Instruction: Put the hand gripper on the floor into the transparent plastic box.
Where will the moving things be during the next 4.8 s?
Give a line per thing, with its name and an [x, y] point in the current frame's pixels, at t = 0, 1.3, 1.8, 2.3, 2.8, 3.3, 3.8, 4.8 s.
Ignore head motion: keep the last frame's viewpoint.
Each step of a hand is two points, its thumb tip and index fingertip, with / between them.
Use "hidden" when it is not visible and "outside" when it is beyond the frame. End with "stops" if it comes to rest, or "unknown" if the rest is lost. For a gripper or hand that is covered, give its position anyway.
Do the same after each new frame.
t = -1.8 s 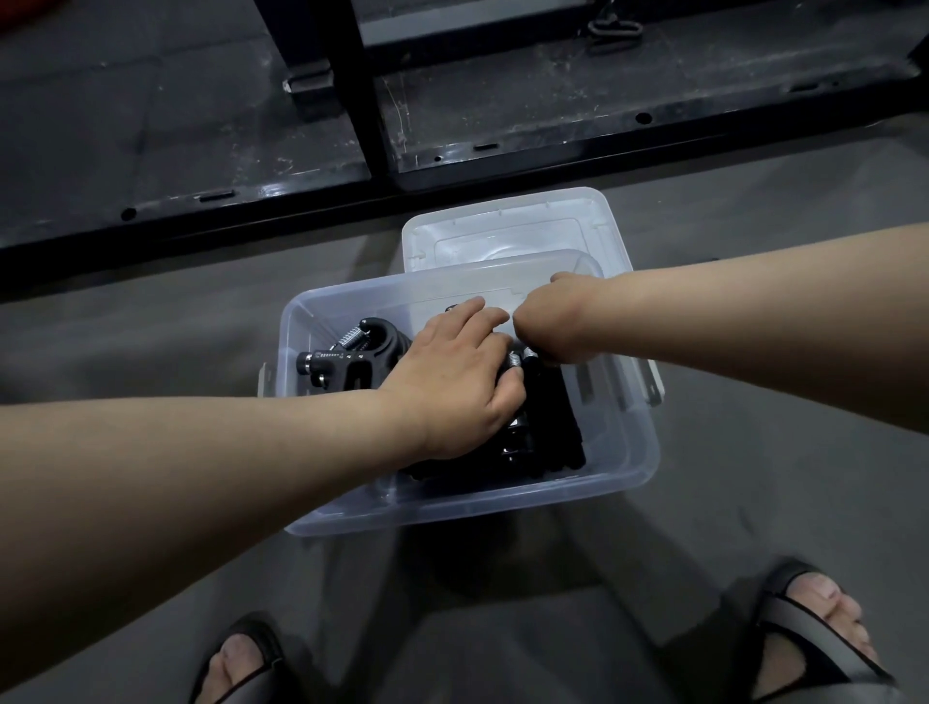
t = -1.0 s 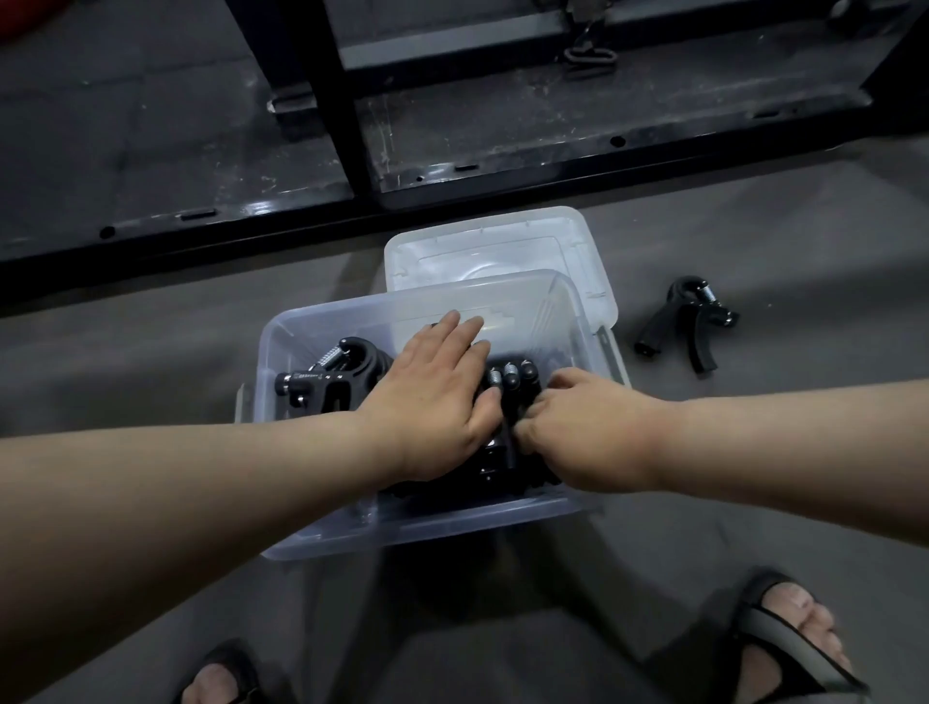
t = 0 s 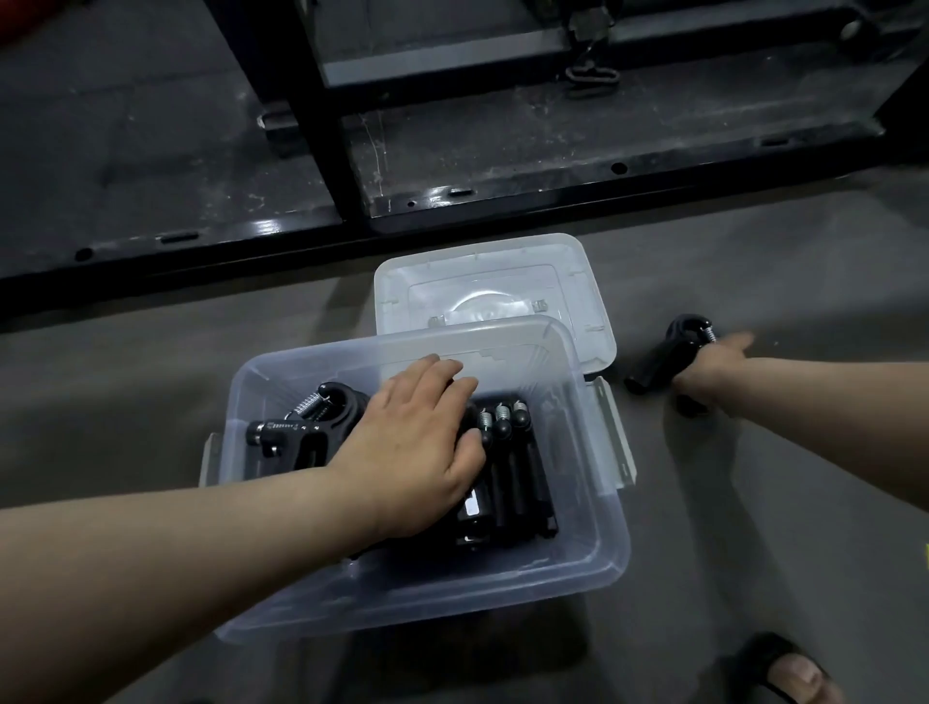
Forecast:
black hand gripper: [678, 361] [493, 463] [506, 463] [504, 485] [500, 453] stops
left hand: [475, 429]/[472, 374] [454, 440]/[453, 374] [452, 439]/[452, 374] [419, 449]/[420, 383] [306, 464]/[296, 392] [297, 477]/[300, 403] [308, 521]/[274, 488] [369, 518]/[358, 414]
right hand: [684, 335]/[716, 351] [500, 475]/[492, 409] [494, 467]/[509, 414] [494, 456]/[493, 405] [525, 424]/[525, 367] [476, 449]/[471, 395] [303, 512]/[373, 486] [426, 475]/[464, 382]

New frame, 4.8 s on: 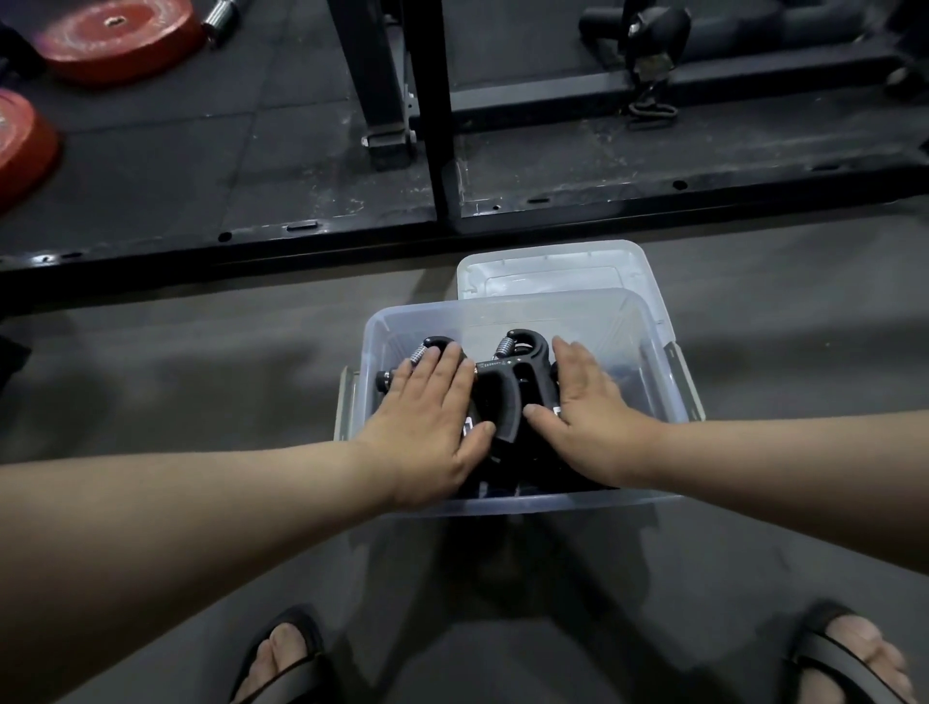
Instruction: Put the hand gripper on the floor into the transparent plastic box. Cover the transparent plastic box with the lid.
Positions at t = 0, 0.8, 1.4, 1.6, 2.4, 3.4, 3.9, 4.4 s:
white plastic lid with grey handle: [562, 282] [562, 282] [562, 282] [562, 282] [562, 282] [558, 300] [565, 276] [550, 196]
left hand: [488, 423]/[469, 355] [504, 469]/[517, 430] [505, 461]/[504, 433] [510, 459]/[518, 409] [477, 317]/[473, 286] [479, 297]/[459, 293] [475, 264]/[480, 249] [425, 206]/[411, 183]
right hand: [526, 405]/[556, 336] [545, 473]/[522, 396] [551, 474]/[526, 415] [549, 468]/[525, 404] [599, 311]/[597, 267] [609, 299]/[641, 286] [657, 267]/[674, 286] [685, 174]/[678, 197]

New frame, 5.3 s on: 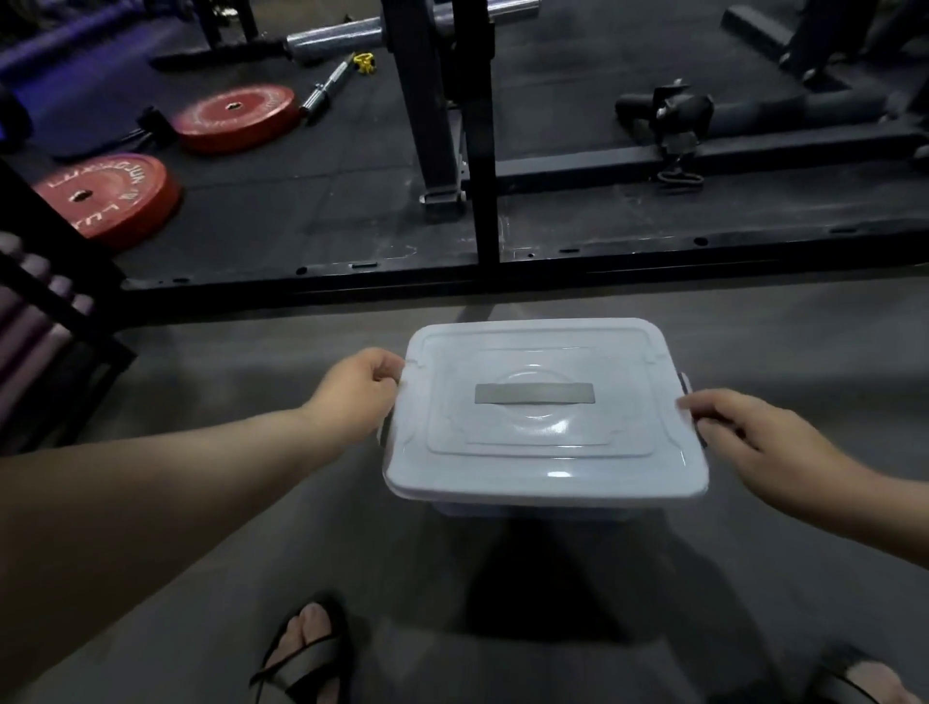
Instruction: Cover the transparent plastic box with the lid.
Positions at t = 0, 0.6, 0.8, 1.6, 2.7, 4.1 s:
left hand: [386, 382]/[403, 374] [415, 398]/[404, 423] [416, 401]/[399, 416] [416, 398]/[393, 415] [417, 394]/[395, 400] [417, 390]/[393, 362]
right hand: [701, 422]/[677, 405] [670, 400]/[673, 408] [670, 403]/[670, 394] [527, 419]/[527, 369] [615, 404]/[695, 372] [627, 392]/[676, 354]

